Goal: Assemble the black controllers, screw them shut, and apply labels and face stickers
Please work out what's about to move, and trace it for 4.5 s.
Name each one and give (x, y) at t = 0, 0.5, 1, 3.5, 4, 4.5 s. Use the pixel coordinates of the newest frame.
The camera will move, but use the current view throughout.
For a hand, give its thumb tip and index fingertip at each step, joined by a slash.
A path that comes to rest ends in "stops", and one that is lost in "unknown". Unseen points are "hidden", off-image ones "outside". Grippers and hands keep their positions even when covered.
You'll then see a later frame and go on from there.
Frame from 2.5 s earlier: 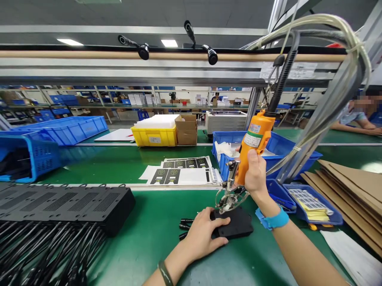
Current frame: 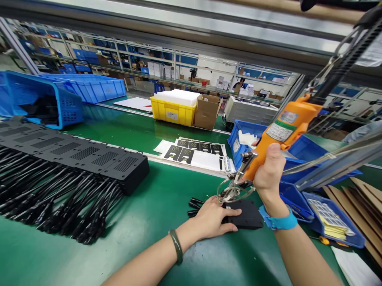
orange electric screwdriver: (276, 141) (295, 148) (322, 158) hidden (317, 160) (325, 139)
black controller with cables: (242, 213) (242, 214) (239, 213) (217, 186) stops
left hand: (238, 232)/(242, 211) (238, 231)/(241, 211) (237, 232)/(237, 207) (230, 231)/(236, 212) stops

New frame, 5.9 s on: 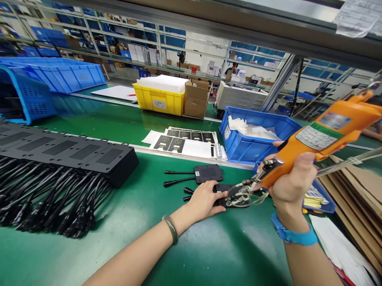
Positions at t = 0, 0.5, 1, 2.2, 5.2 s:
orange electric screwdriver: (307, 145) (315, 161) (294, 121) (319, 137) (333, 118)
black controller with cables: (208, 173) (208, 173) (208, 173) (208, 173) (236, 267)
black controller with cables: (231, 195) (229, 195) (233, 199) (233, 196) outside
left hand: (225, 211)/(226, 194) (225, 212)/(226, 194) (227, 213)/(231, 196) (227, 214)/(226, 194) outside/(219, 264)
right hand: (312, 152)/(274, 149) (321, 170)/(277, 158) (293, 130)/(261, 128) (316, 149)/(273, 142) unknown

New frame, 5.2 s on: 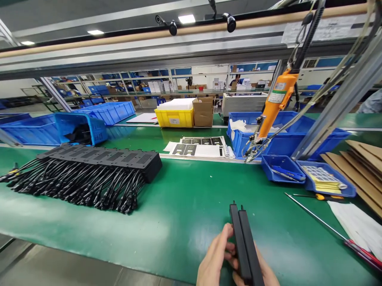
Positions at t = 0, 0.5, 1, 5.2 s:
black controller with cables: (251, 248) (257, 251) (245, 246) (243, 227)
black controller with cables: (239, 242) (244, 247) (231, 241) hidden

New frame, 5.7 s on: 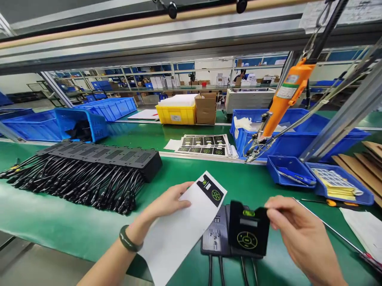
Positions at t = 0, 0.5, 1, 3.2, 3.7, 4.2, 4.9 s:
white sticker backing sheet: (179, 226) (182, 231) (182, 231) (182, 231) (187, 232) (200, 226) (214, 207)
black and green face sticker: (210, 190) (210, 190) (210, 190) (210, 190) (210, 190) (227, 204) (241, 209)
left hand: (193, 202)/(198, 186) (229, 264)/(230, 252) (234, 271)/(232, 252) unknown
right hand: (264, 209)/(265, 208) (247, 201)/(247, 205) (247, 203)/(248, 207) (245, 209)/(246, 208) (252, 207)/(251, 200) (238, 192)/(233, 184) (261, 209)/(255, 215)

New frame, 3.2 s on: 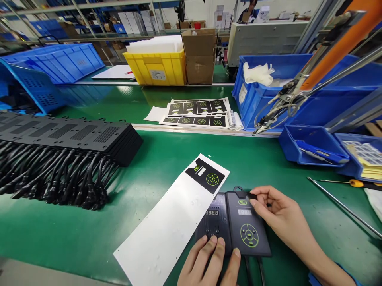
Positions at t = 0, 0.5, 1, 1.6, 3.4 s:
white sticker backing sheet: (172, 220) (178, 221) (189, 245) (211, 209) hidden
black and green face sticker: (247, 223) (248, 234) stops
black and green face sticker: (205, 176) (205, 176) (236, 216) (276, 254) (216, 221)
right hand: (251, 198)/(251, 194) (263, 197)/(260, 187) (259, 201)/(252, 190) (342, 279)/outside (227, 189)/(230, 193)

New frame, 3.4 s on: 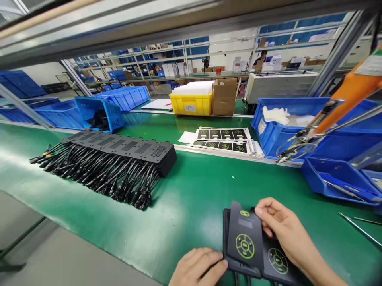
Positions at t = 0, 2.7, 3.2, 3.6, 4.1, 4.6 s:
right hand: (255, 205)/(257, 212) (247, 216)/(248, 218) (247, 214)/(248, 217) (250, 213)/(248, 211) outside/(227, 268) outside/(232, 272)

